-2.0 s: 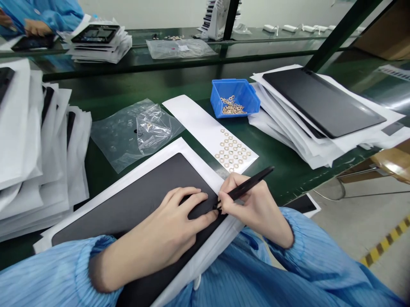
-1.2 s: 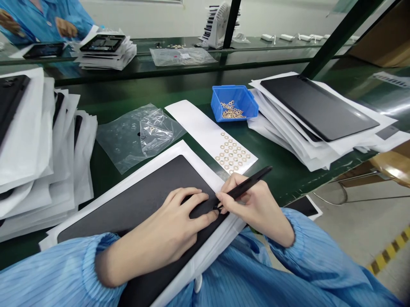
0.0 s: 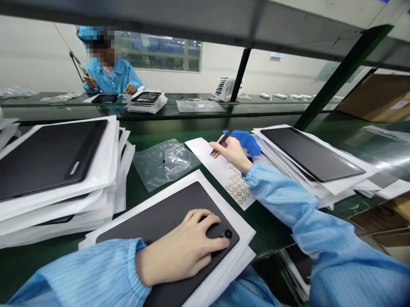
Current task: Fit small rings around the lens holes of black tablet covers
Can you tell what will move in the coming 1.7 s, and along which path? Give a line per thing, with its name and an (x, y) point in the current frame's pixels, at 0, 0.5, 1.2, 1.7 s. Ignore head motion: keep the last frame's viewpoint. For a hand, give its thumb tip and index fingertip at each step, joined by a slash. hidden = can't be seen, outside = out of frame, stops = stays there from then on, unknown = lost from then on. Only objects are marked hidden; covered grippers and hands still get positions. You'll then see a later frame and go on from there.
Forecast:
black tweezers: (222, 142) (176, 147) (180, 146) (204, 159)
black tablet cover with white wrap: (168, 235) (169, 232) (171, 253) (175, 239)
left hand: (208, 248)/(230, 245) (213, 251)/(229, 245) (202, 235)/(215, 225) (173, 192)/(171, 191)
right hand: (207, 144)/(215, 150) (166, 149)/(173, 153) (168, 156)/(175, 162) (197, 166)/(198, 170)

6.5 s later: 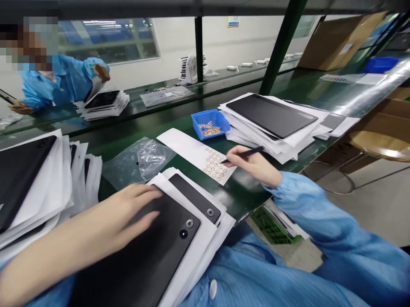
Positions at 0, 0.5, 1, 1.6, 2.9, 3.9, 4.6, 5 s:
black tweezers: (243, 154) (217, 152) (221, 150) (211, 196) (210, 195) (216, 205) (228, 164) (215, 109)
black tablet cover with white wrap: (138, 252) (162, 231) (162, 231) (118, 260) (130, 241) (131, 243) (134, 243) (135, 242)
left hand: (151, 211)/(161, 198) (197, 179)/(204, 174) (196, 178)/(207, 178) (164, 246)/(178, 239) (173, 245)/(192, 234) (180, 240)/(193, 223) (179, 235)/(188, 218) (178, 238)/(189, 218)
right hand: (223, 154)/(229, 157) (206, 156)/(213, 157) (206, 151)/(213, 155) (199, 195)/(207, 205) (196, 197)/(201, 207) (202, 209)/(201, 211) (210, 167)/(213, 171) (204, 110)/(208, 111)

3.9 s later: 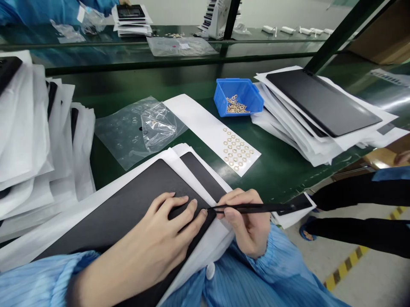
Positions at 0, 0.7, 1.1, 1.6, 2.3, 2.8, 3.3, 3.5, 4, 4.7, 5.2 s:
black tweezers: (251, 208) (294, 161) (253, 76) (152, 106) (149, 115) (150, 115) (141, 121) (142, 117) (146, 121) (144, 126) (149, 108)
black tablet cover with white wrap: (131, 223) (132, 225) (127, 229) (104, 267) (110, 253) stops
clear plastic bag of lens pieces: (140, 130) (140, 130) (140, 130) (140, 130) (131, 120) (130, 112) (127, 113) (128, 115) (130, 112) (130, 115) (133, 119)
left hand: (191, 231)/(205, 213) (194, 231)/(203, 209) (190, 231)/(203, 208) (144, 162)/(152, 168) (124, 127)/(131, 134) unknown
right hand: (230, 208)/(228, 209) (260, 158)/(258, 164) (238, 73)/(242, 77) (156, 116)/(162, 118) (144, 129)/(152, 130) (151, 129)/(160, 129) (138, 127)/(142, 125) (141, 129)/(146, 125) (148, 129)/(143, 128) (145, 131)/(146, 135) (148, 123)/(151, 127)

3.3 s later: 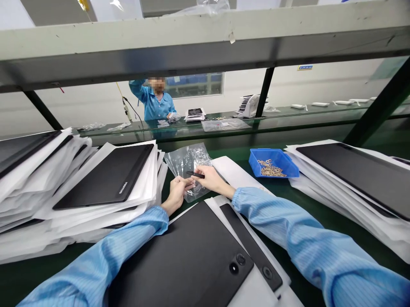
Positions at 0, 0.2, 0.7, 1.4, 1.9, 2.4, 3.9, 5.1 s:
black tweezers: (196, 175) (197, 172) (199, 174) (196, 178) (203, 167) (240, 213) (270, 218) (272, 243)
black tablet cover with white wrap: (179, 258) (179, 258) (179, 258) (179, 258) (179, 258) (179, 258) (189, 244) (187, 238)
clear plastic bag of lens pieces: (189, 169) (189, 170) (190, 168) (190, 170) (191, 173) (197, 179) stops
left hand: (188, 171)/(188, 171) (188, 171)/(188, 171) (187, 170)/(188, 171) (187, 171)/(188, 171) (187, 171)/(187, 171) (199, 199)/(195, 195) (224, 265)/(241, 259) (222, 262)/(240, 266)
right hand: (193, 178)/(196, 177) (194, 180)/(198, 177) (198, 180)/(196, 179) (196, 181)/(197, 184) (200, 176)/(202, 179) (241, 237)/(242, 242) (245, 214)/(251, 238) (245, 244)/(251, 252)

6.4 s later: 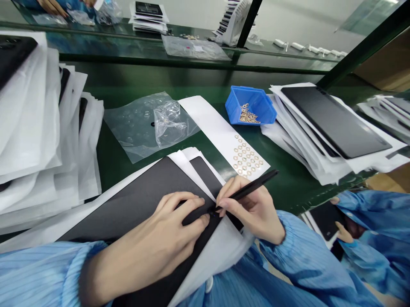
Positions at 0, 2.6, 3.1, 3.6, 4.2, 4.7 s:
black tweezers: (247, 189) (256, 102) (219, 125) (233, 120) (291, 162) (260, 154)
black tablet cover with white wrap: (138, 217) (146, 207) (38, 150) outside stops
black tablet cover with white wrap: (206, 175) (206, 175) (206, 175) (206, 175) (168, 240) (172, 229)
right hand: (217, 199)/(224, 207) (236, 117)/(226, 113) (197, 138)/(209, 138) (209, 123)/(214, 132) (270, 164)/(266, 163) (242, 150)/(253, 156)

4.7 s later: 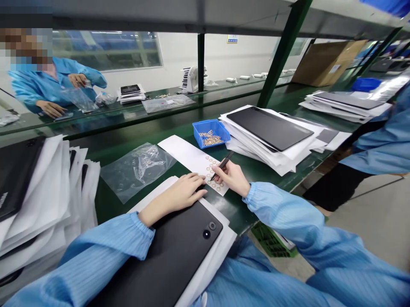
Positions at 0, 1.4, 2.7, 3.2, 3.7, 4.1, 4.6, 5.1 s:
black tweezers: (220, 168) (235, 203) (243, 211) (240, 212) (241, 214) (242, 212) (246, 217) (232, 125)
black tablet cover with white wrap: (163, 254) (144, 242) hidden hidden hidden (148, 241) (148, 240) (154, 245)
left hand: (206, 191)/(207, 188) (199, 249)/(215, 234) unknown
right hand: (207, 169)/(217, 171) (223, 200)/(228, 212) (233, 208)/(229, 211) (234, 209)/(230, 211) (232, 210)/(230, 213) (230, 210)/(230, 217) (229, 214)/(229, 221) (215, 125)/(220, 129)

